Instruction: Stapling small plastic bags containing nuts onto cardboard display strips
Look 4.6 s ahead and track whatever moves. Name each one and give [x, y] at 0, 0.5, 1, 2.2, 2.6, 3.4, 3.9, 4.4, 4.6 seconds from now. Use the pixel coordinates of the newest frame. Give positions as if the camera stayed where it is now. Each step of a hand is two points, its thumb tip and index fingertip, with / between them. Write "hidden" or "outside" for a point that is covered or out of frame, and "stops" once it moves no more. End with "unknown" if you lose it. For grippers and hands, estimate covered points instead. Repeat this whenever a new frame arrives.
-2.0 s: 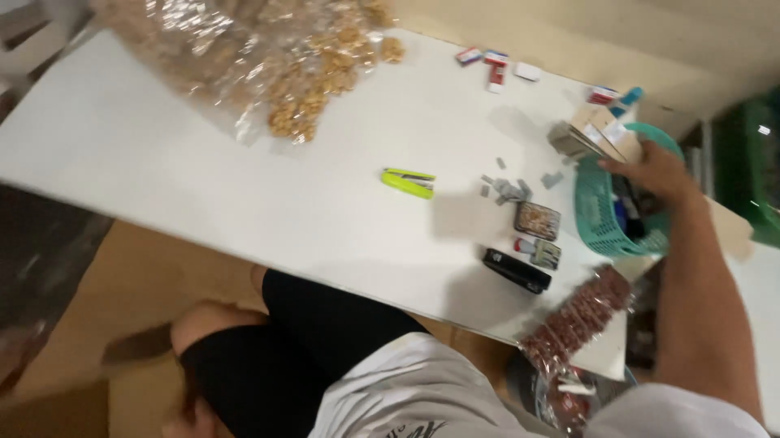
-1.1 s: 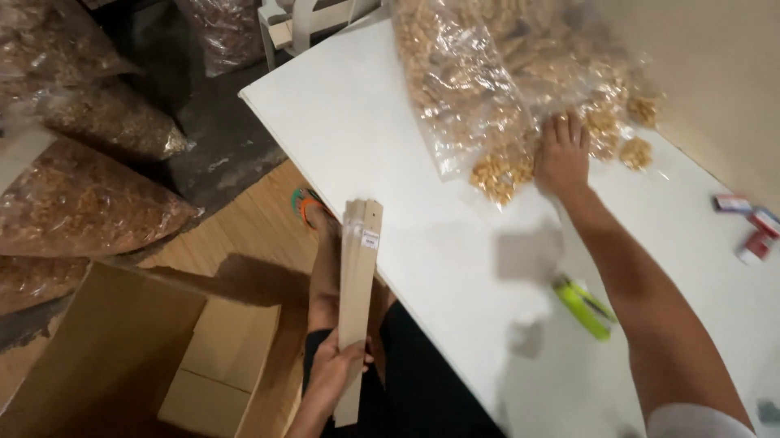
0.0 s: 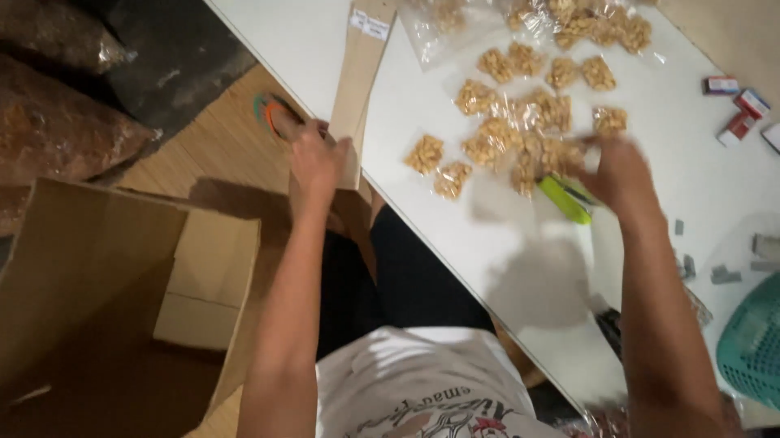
lime green stapler: [565, 200] [552, 228] [470, 217] [512, 194] [514, 195] [495, 156] [566, 165] [501, 199] [501, 204]
cardboard display strip: hidden [323, 101] [291, 135] [434, 112] [447, 105] [475, 108] [409, 99] [419, 92] [429, 90]
small bag of nuts: [452, 179] [452, 179] [452, 179] [461, 223] [456, 218] [462, 204] [440, 202] hidden hidden
small bag of nuts: hidden hidden hidden hidden hidden hidden [535, 175] [456, 190] [457, 191]
left hand: [345, 139]/[327, 129] [312, 132]/[314, 122] [326, 210]/[311, 185] [455, 212]/[444, 190] [446, 194]/[445, 187] [457, 203]/[463, 200] [428, 176]/[423, 169] [437, 176]/[434, 166] [438, 167]/[437, 163]
right hand: [571, 171]/[582, 141] [565, 230]/[543, 203] [463, 217]/[462, 203] [466, 198]/[478, 185] [470, 192]/[481, 180] [493, 102]/[483, 110] [553, 172]/[570, 158] [468, 189]/[479, 188] [467, 194]/[478, 196]

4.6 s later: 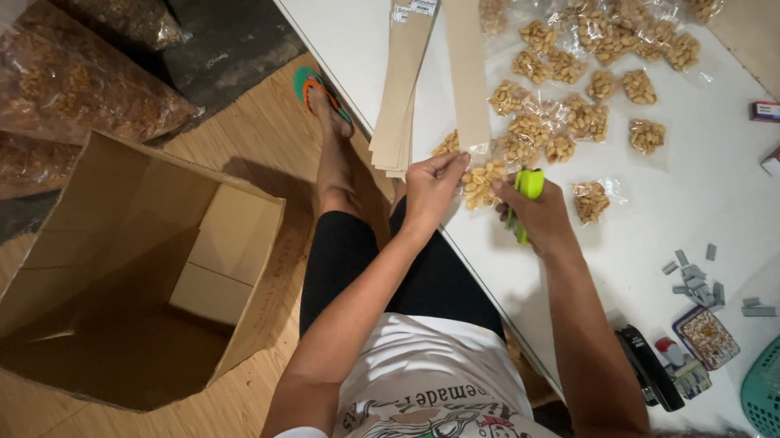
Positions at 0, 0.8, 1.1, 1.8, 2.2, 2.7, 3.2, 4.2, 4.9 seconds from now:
lime green stapler: [525, 202] [558, 146] [649, 201] [517, 165] [548, 148] [523, 137] [579, 145] [525, 133] [606, 148]
cardboard display strip: [467, 79] [565, 98] [456, 96] [467, 105] [530, 92] [488, 100] [455, 106] [511, 105] [460, 125]
small bag of nuts: [483, 183] [512, 196] [477, 216] hidden hidden hidden hidden hidden hidden
small bag of nuts: [592, 201] [592, 201] [592, 201] [478, 201] [491, 201] [486, 206] [471, 199] hidden hidden
small bag of nuts: hidden hidden hidden hidden hidden hidden [517, 173] [487, 198] [470, 200]
left hand: [467, 156]/[466, 153] [504, 182]/[518, 180] [460, 186]/[458, 178] [463, 168]/[466, 170] [490, 179]/[493, 178] [470, 181]/[473, 183] [453, 161]/[453, 150] [482, 174]/[486, 171] [453, 168]/[455, 164]
right hand: [493, 186]/[503, 190] [580, 100]/[571, 93] [622, 208]/[639, 216] [487, 166]/[492, 159] [563, 93]/[551, 119] [509, 104]/[516, 115] [537, 145]/[544, 138] [530, 81]/[518, 95] [575, 154]/[579, 153]

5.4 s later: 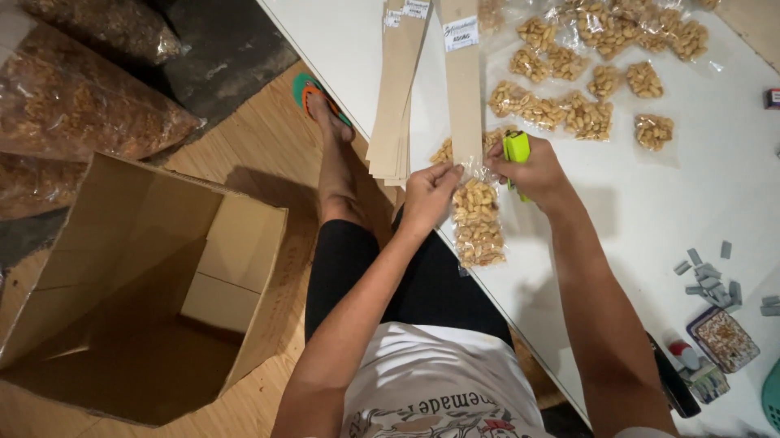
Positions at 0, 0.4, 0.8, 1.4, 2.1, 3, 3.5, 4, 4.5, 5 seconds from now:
lime green stapler: [517, 156] [538, 138] [518, 135] [558, 171] [516, 178] [530, 135] [547, 158] [577, 179] [522, 168] [542, 136]
cardboard display strip: [467, 128] [507, 125] [492, 127] [456, 151] [464, 146] [504, 152] [462, 177] [458, 178] [471, 170] [506, 162]
small bag of nuts: hidden hidden hidden [526, 161] [473, 193] [493, 203] [469, 208] hidden hidden hidden
small bag of nuts: hidden hidden hidden hidden hidden hidden [513, 176] [525, 197] [474, 197] [499, 202]
left hand: [460, 169]/[461, 164] [486, 180]/[487, 174] [473, 176]/[478, 182] [447, 172]/[447, 171] [457, 175]/[454, 165] [487, 176]/[496, 170] [447, 176]/[449, 174] [443, 175]/[446, 171] [461, 163]/[465, 162] [493, 172]/[502, 171]
right hand: [487, 164]/[491, 155] [551, 96]/[549, 118] [519, 98]/[510, 107] [545, 199]/[558, 160] [487, 158]/[490, 170] [554, 83]/[563, 107] [540, 167]/[551, 156] [535, 193]/[536, 175] [490, 172]/[494, 152] [566, 79]/[547, 89]

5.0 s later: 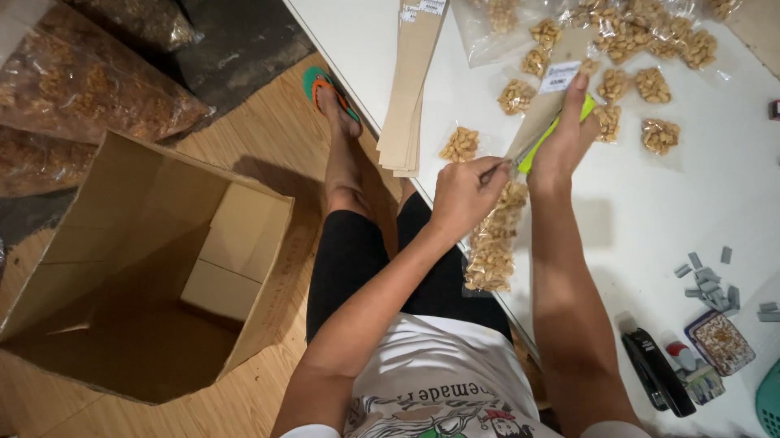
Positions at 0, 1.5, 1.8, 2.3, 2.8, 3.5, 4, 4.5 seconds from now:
lime green stapler: [555, 134] [545, 128] [521, 128] [511, 166] [534, 175] [519, 120] [572, 103] [601, 169]
cardboard display strip: [518, 158] [485, 179] [495, 182] [460, 207] [475, 201] [488, 206] [478, 226] [481, 226]
left hand: [506, 167]/[513, 167] [463, 165]/[468, 162] [479, 169]/[491, 177] [433, 180]/[437, 180] [438, 144]/[447, 157] [475, 165]/[470, 193] [462, 173]/[466, 172] [462, 165]/[463, 162]
right hand: [582, 78]/[562, 89] [535, 98]/[527, 108] [541, 73]/[541, 120] [492, 182]/[517, 160] [501, 184]/[504, 172] [535, 69]/[535, 83] [555, 99]/[565, 101] [584, 193]/[602, 154]

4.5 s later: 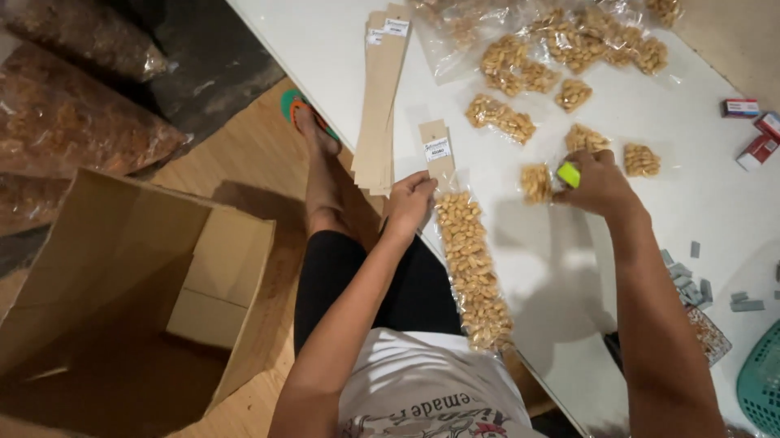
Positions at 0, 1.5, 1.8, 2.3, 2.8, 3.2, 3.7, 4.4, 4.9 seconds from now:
lime green stapler: [569, 175] [492, 180] [521, 143] [501, 143] [575, 217] [537, 233] [540, 147] [528, 159] [500, 186]
cardboard display strip: [463, 236] [470, 234] [474, 235] [482, 242] [282, 196] [232, 230] stops
cardboard display strip: hidden hidden hidden hidden hidden hidden hidden [369, 95] [415, 96]
small bag of nuts: hidden hidden hidden hidden hidden hidden hidden [480, 204] [455, 220]
left hand: [435, 181]/[436, 178] [440, 171]/[446, 172] [446, 181]/[450, 175] [453, 199]/[466, 190] [167, 244]/[190, 240] [279, 228]/[268, 208] [363, 148]/[354, 146] [398, 166]/[390, 159] [421, 165]/[418, 156]
right hand: [555, 200]/[570, 161] [462, 188]/[470, 184] [523, 108]/[503, 127] [503, 101]/[497, 126] [575, 180]/[568, 180] [529, 200]/[520, 211] [515, 151]/[532, 153] [509, 171]/[521, 167] [471, 208]/[471, 198]

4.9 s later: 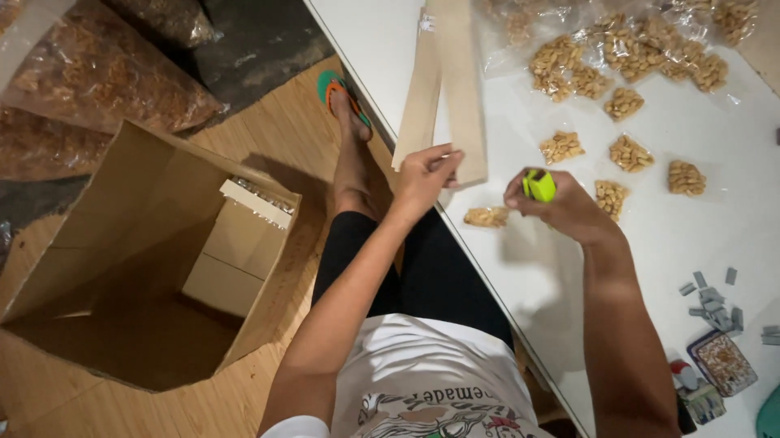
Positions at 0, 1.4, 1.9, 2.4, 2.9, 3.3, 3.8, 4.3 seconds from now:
lime green stapler: [539, 186] [531, 137] [580, 154] [542, 189] [560, 146] [551, 159] [608, 203] [608, 184]
cardboard display strip: [463, 88] [518, 90] [453, 98] [482, 79] [552, 80] [552, 102] [477, 101] [488, 103]
small bag of nuts: [487, 215] [501, 192] [473, 201] hidden hidden hidden hidden hidden
small bag of nuts: [562, 147] [562, 147] [546, 181] [493, 188] [508, 199] [517, 213] [491, 210] [495, 212]
small bag of nuts: [630, 155] [630, 155] [630, 155] [630, 155] [630, 155] [630, 155] [609, 184] [543, 217]
small bag of nuts: [609, 198] [609, 198] [609, 198] [609, 198] [609, 198] [609, 198] [576, 222] [572, 228]
left hand: [460, 157]/[457, 148] [489, 175]/[479, 200] [460, 177]/[458, 183] [480, 168]/[478, 162] [501, 178]/[505, 175] [511, 193]/[515, 189] [476, 174]/[479, 179] [482, 175]/[479, 167]
right hand: [507, 204]/[507, 195] [541, 84]/[520, 114] [550, 179]/[569, 176] [505, 182]/[517, 180] [587, 99]/[554, 123] [565, 112]/[547, 132] [585, 217]/[592, 219] [570, 202]/[574, 188]

